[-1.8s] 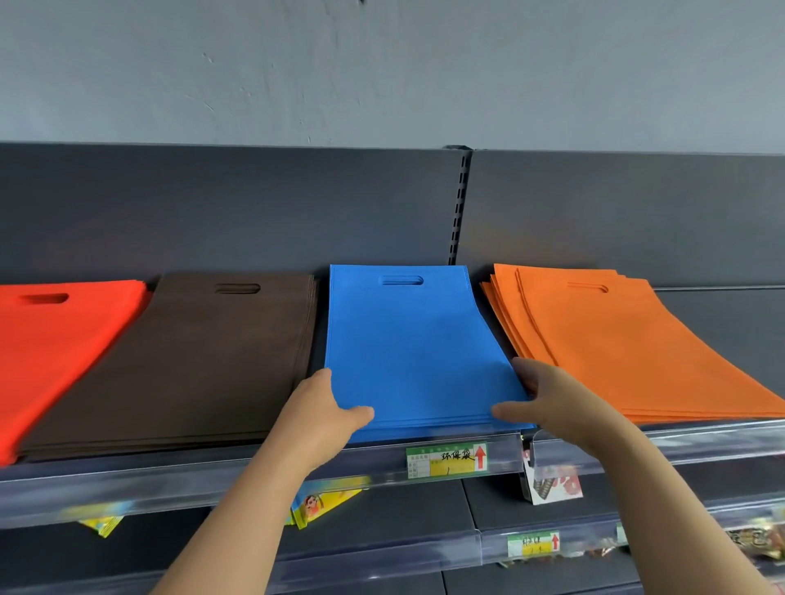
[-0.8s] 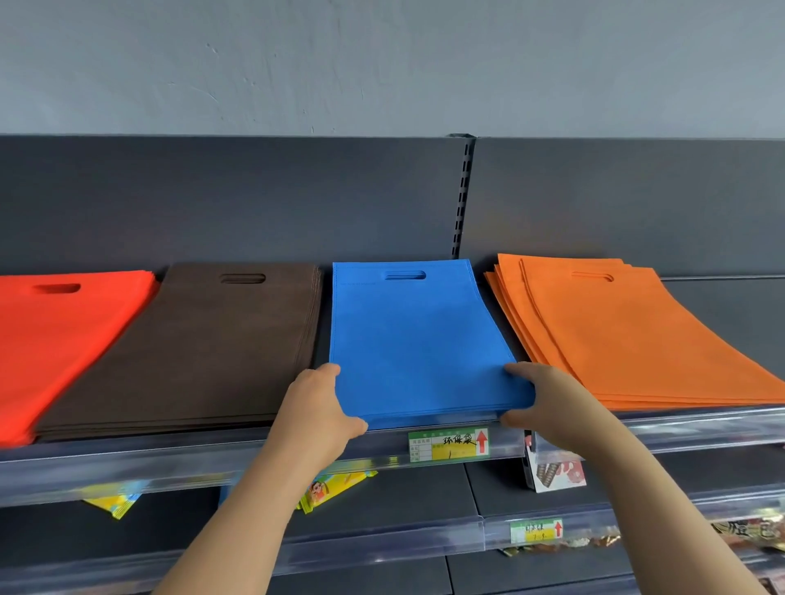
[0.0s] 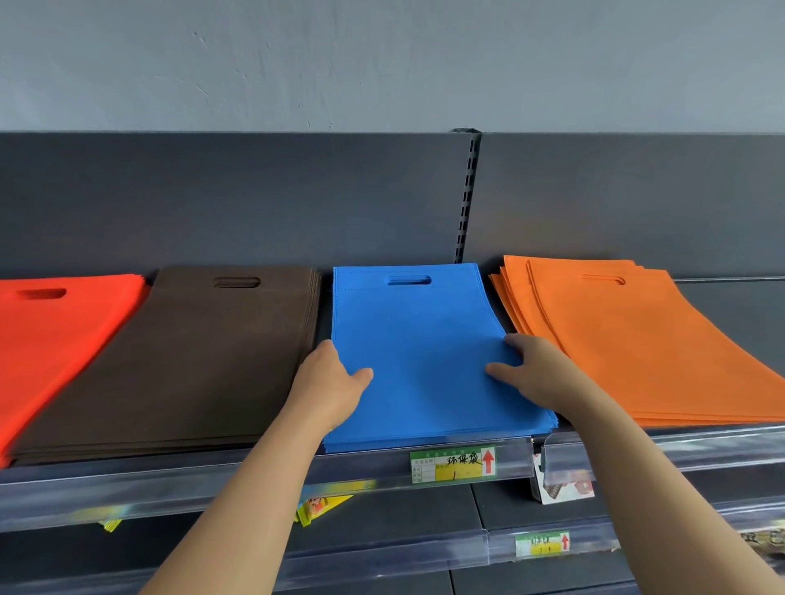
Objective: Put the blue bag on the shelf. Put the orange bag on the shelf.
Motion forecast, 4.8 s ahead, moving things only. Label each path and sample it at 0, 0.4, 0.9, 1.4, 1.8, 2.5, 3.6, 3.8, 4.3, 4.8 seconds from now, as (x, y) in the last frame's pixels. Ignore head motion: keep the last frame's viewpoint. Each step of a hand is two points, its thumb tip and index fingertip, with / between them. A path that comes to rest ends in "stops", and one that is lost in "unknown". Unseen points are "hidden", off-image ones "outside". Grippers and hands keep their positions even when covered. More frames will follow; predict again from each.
stack of orange bags: (632, 341) (632, 341) (632, 341) (644, 347) (661, 322) (746, 297) (646, 343) (646, 336) (662, 336) (668, 338)
left hand: (369, 363)/(351, 362) (406, 324)/(381, 297) (565, 315)/(538, 314) (570, 307)/(537, 316) (603, 277)/(573, 269) (650, 202)/(627, 210) (560, 341)/(540, 341) (566, 340)/(557, 329) (655, 407)/(584, 343) (651, 416)/(582, 350)
right hand: (487, 363)/(496, 345) (517, 335)/(532, 301) (676, 325)/(688, 305) (690, 327)/(689, 320) (703, 302)/(701, 297) outside (700, 334)/(730, 340) (704, 347)/(706, 352) (732, 410)/(709, 340) (738, 413)/(705, 343)

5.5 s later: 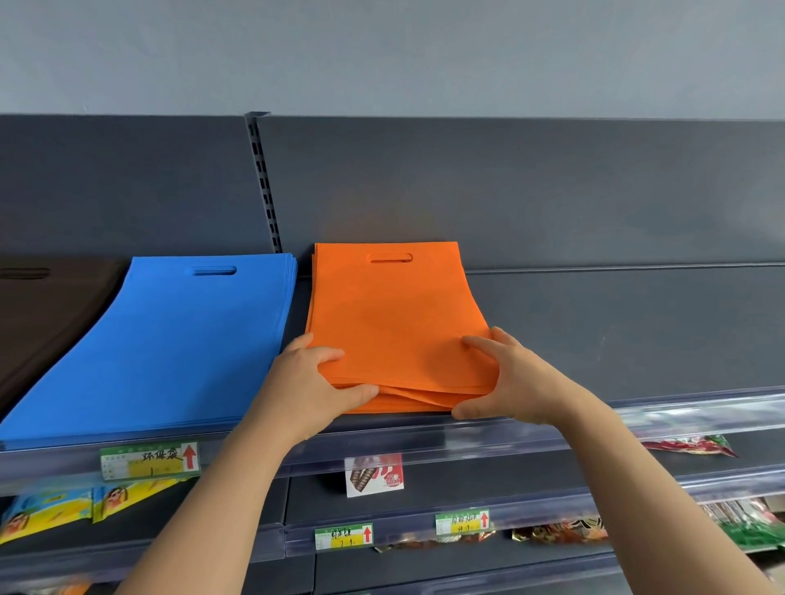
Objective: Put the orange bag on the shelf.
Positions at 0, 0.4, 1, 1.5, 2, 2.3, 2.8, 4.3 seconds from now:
left hand: (379, 386)/(345, 342) (394, 407)/(369, 350) (364, 367)/(361, 353) (380, 404)/(363, 355) (380, 381)/(390, 346) (342, 357)/(375, 342) (343, 326)/(369, 299) (337, 308)/(336, 315)
right hand: (451, 414)/(462, 335) (449, 407)/(454, 338) (474, 397)/(498, 340) (507, 400)/(518, 390) (519, 380)/(510, 369) (514, 381)/(510, 363) (505, 371)/(505, 358) (472, 322)/(481, 329)

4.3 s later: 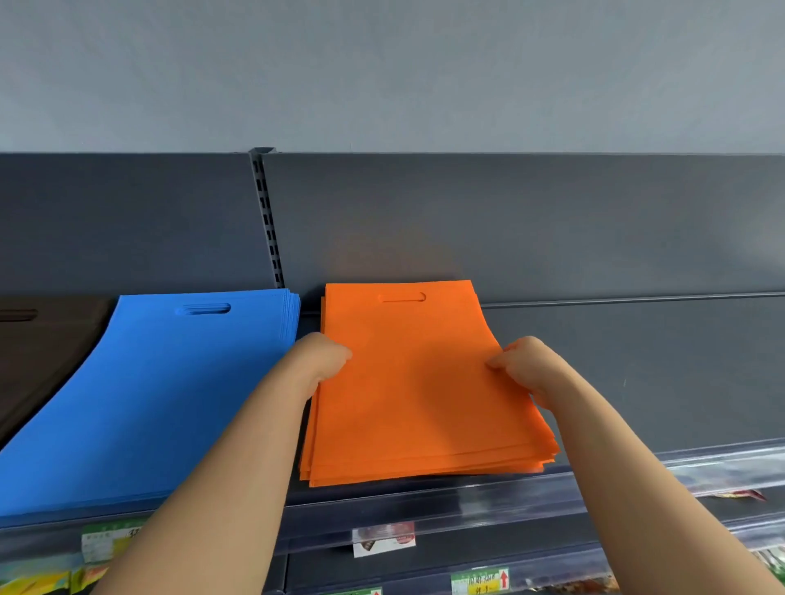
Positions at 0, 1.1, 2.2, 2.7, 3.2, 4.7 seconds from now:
stack of orange bags: (415, 380) (418, 316) (416, 307) (422, 311) (413, 374) (417, 386)
left hand: (345, 351)/(344, 359) (338, 260)/(322, 229) (316, 223)/(320, 208) (337, 341)/(336, 333) (332, 390)/(320, 383) (377, 487)/(348, 451)
right hand: (489, 365)/(497, 371) (503, 263)/(511, 252) (526, 269)/(537, 226) (509, 328)/(499, 331) (491, 369)/(500, 374) (499, 476)/(501, 423)

